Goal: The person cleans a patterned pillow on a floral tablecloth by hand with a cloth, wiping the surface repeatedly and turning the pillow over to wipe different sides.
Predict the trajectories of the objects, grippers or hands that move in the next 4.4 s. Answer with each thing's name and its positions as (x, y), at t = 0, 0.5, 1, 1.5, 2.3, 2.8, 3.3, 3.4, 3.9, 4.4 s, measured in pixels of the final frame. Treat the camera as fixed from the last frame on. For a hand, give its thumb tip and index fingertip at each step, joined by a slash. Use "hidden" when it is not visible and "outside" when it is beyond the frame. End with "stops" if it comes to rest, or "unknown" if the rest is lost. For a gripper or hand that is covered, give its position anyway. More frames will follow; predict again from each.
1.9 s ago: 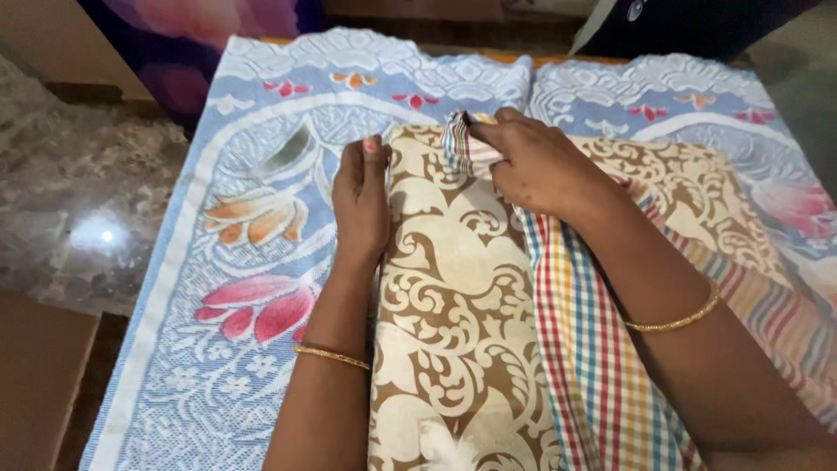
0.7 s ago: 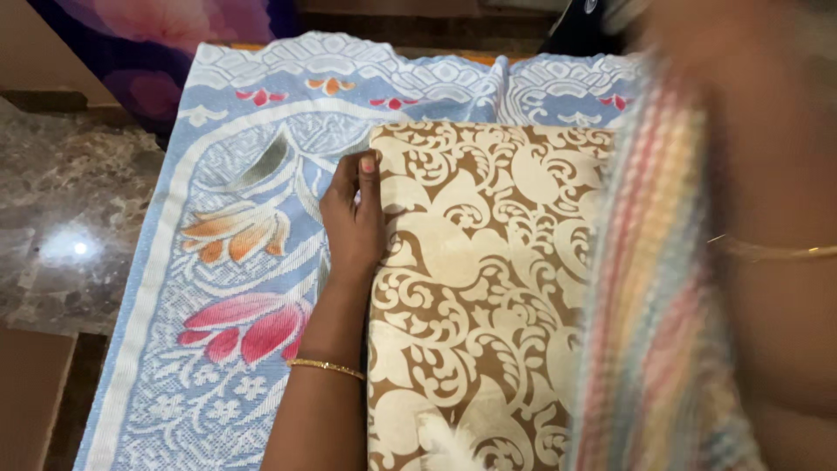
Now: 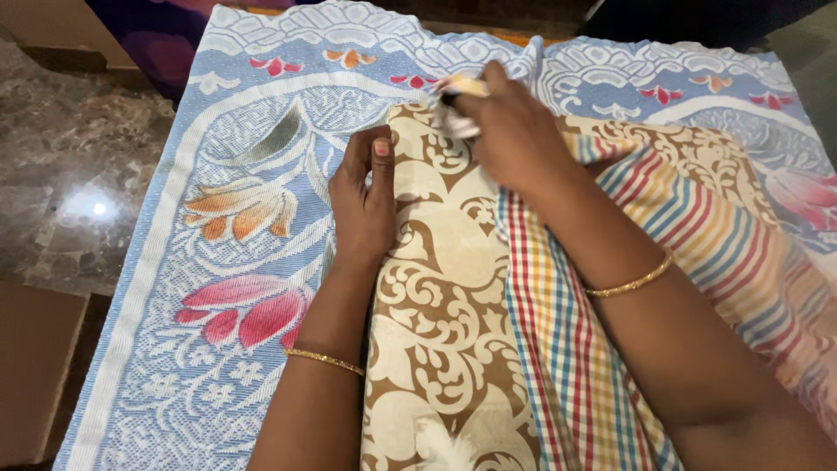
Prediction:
multicolored checkered cloth: (556, 275) (550, 286) (550, 291) (551, 293) (550, 275) (555, 271) (554, 273) (554, 272) (552, 275) (548, 281)
left hand: (383, 140)/(389, 136) (380, 144)/(389, 140) (355, 141)/(372, 134) (359, 140)/(373, 133) (362, 141)/(376, 128) (363, 138)/(380, 138) (364, 138)/(382, 139) (366, 139)/(382, 141) (367, 138)/(383, 140) (358, 136)/(378, 138)
right hand: (480, 143)/(446, 110) (432, 152)/(438, 137) (449, 173)/(429, 159) (451, 182)/(429, 164) (476, 137)/(459, 128) (498, 145)/(478, 119) (495, 148)/(475, 117) (500, 146)/(478, 115) (486, 141)/(459, 125) (471, 152)/(441, 139)

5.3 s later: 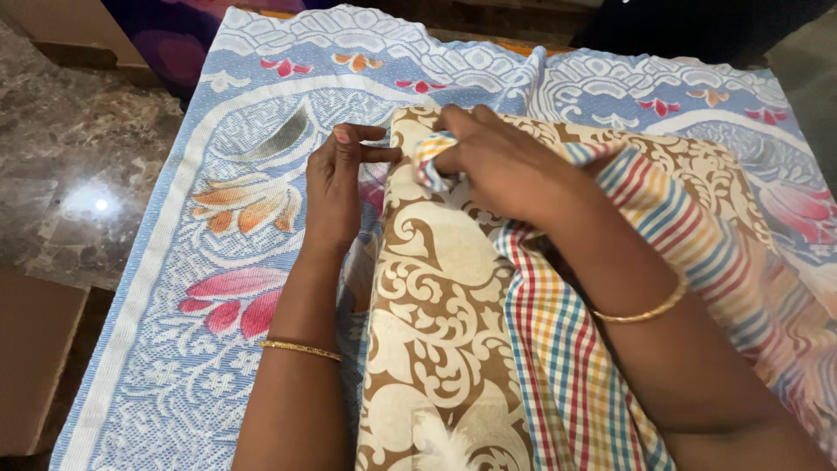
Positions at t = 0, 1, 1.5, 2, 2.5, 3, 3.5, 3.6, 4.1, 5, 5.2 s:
multicolored checkered cloth: (556, 298) (554, 304) (550, 308) (554, 303) (552, 299) (561, 292) (560, 294) (558, 293) (556, 290) (552, 279) (549, 278)
left hand: (341, 127)/(381, 134) (345, 129)/(385, 137) (347, 128)/(385, 138) (347, 128)/(386, 138) (349, 128)/(387, 137) (385, 137)/(397, 143) (414, 199)/(412, 159) (416, 198)/(414, 159) (418, 196)/(415, 159) (415, 203)/(427, 162) (414, 206)/(432, 157)
right hand: (469, 200)/(440, 170) (474, 206)/(438, 190) (451, 221)/(430, 202) (478, 210)/(440, 193) (467, 198)/(430, 177) (500, 194)/(462, 176) (465, 203)/(466, 170) (469, 199)/(454, 164) (480, 179)/(471, 153) (501, 152)/(475, 128) (492, 149)/(474, 125)

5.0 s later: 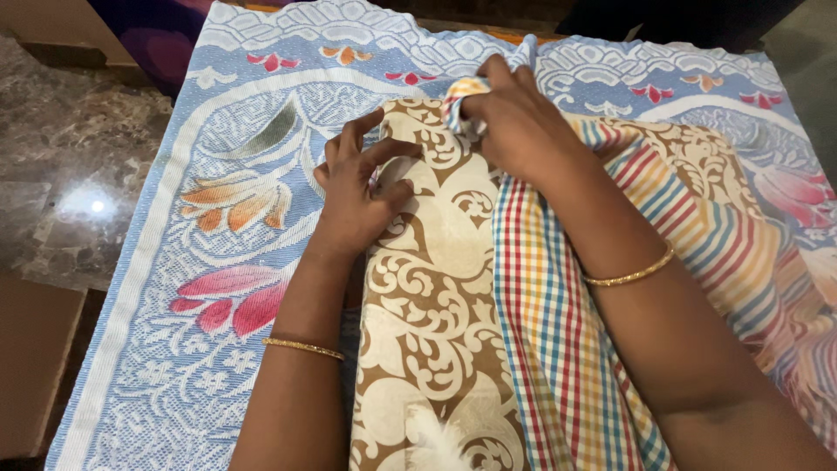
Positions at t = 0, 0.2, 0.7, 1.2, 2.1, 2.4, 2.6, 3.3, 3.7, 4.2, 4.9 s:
multicolored checkered cloth: (549, 268) (546, 267) (562, 261) (561, 261) (551, 269) (571, 266) (555, 271) (547, 276) (556, 278) stops
right hand: (493, 142)/(465, 119) (484, 139)/(465, 115) (509, 124)/(490, 102) (521, 134)/(495, 106) (507, 153)/(471, 130) (540, 140)/(500, 113) (502, 156)/(463, 131) (484, 157)/(448, 136) (497, 166)/(462, 140) (501, 173)/(465, 146) (473, 177)/(448, 144)

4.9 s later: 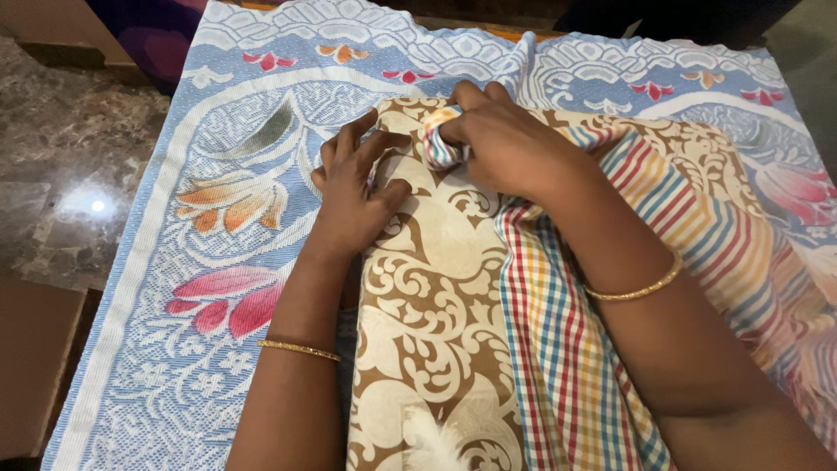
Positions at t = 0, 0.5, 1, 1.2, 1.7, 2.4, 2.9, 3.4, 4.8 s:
multicolored checkered cloth: (552, 280) (552, 281) (552, 279) (552, 280) (561, 280) (555, 277) (561, 275) (553, 273) (564, 263)
left hand: (405, 193)/(405, 143) (404, 194)/(404, 143) (401, 192)/(403, 144) (401, 191)/(403, 143) (398, 191)/(402, 144) (399, 190)/(401, 142) (399, 190)/(401, 143) (400, 192)/(411, 151) (424, 194)/(425, 170)
right hand: (470, 174)/(446, 141) (463, 180)/(445, 152) (472, 175)/(449, 162) (473, 176)/(445, 153) (505, 164)/(465, 146) (493, 164)/(460, 140) (508, 156)/(475, 131) (503, 152)/(469, 130) (529, 135)/(495, 102)

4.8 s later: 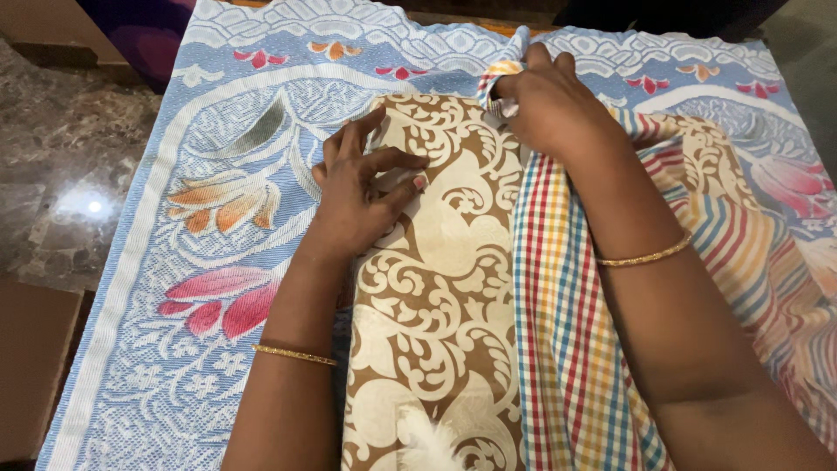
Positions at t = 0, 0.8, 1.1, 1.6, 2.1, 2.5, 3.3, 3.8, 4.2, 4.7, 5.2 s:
multicolored checkered cloth: (562, 259) (561, 261) (582, 257) (559, 262) (555, 265) (563, 261) (560, 263) (564, 264) (555, 275) (556, 277) (559, 267)
right hand: (527, 130)/(492, 97) (535, 132)/(491, 101) (563, 120)/(521, 93) (525, 143)/(483, 108) (506, 147)/(465, 124) (531, 133)/(490, 102) (530, 141)/(482, 108) (540, 145)/(492, 106) (509, 157)/(461, 137) (495, 167)/(459, 142) (521, 141)/(476, 110)

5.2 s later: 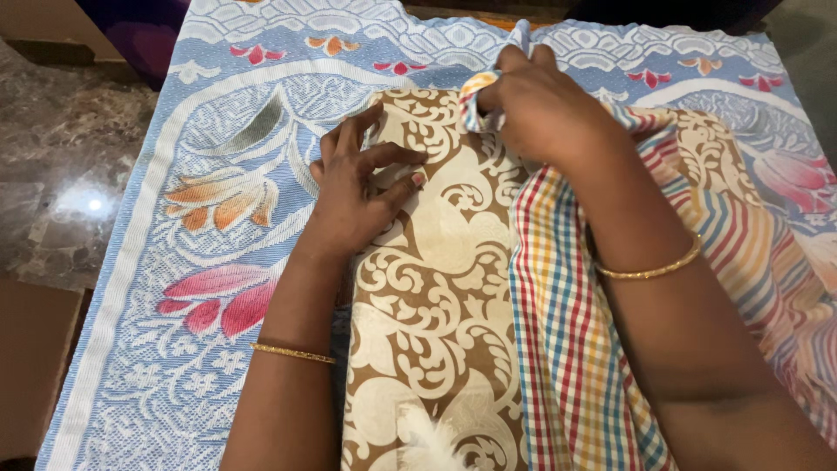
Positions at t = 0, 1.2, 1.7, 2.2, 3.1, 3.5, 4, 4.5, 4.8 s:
multicolored checkered cloth: (560, 264) (555, 258) (573, 254) (569, 257) (589, 251) (570, 254) (576, 257) (587, 252) (575, 256)
right hand: (521, 139)/(476, 107) (515, 125)/(480, 98) (539, 120)/(507, 87) (540, 123)/(507, 90) (576, 110)/(538, 83) (533, 124)/(502, 89) (562, 113)/(524, 92) (571, 107)/(542, 82) (553, 114)/(514, 92)

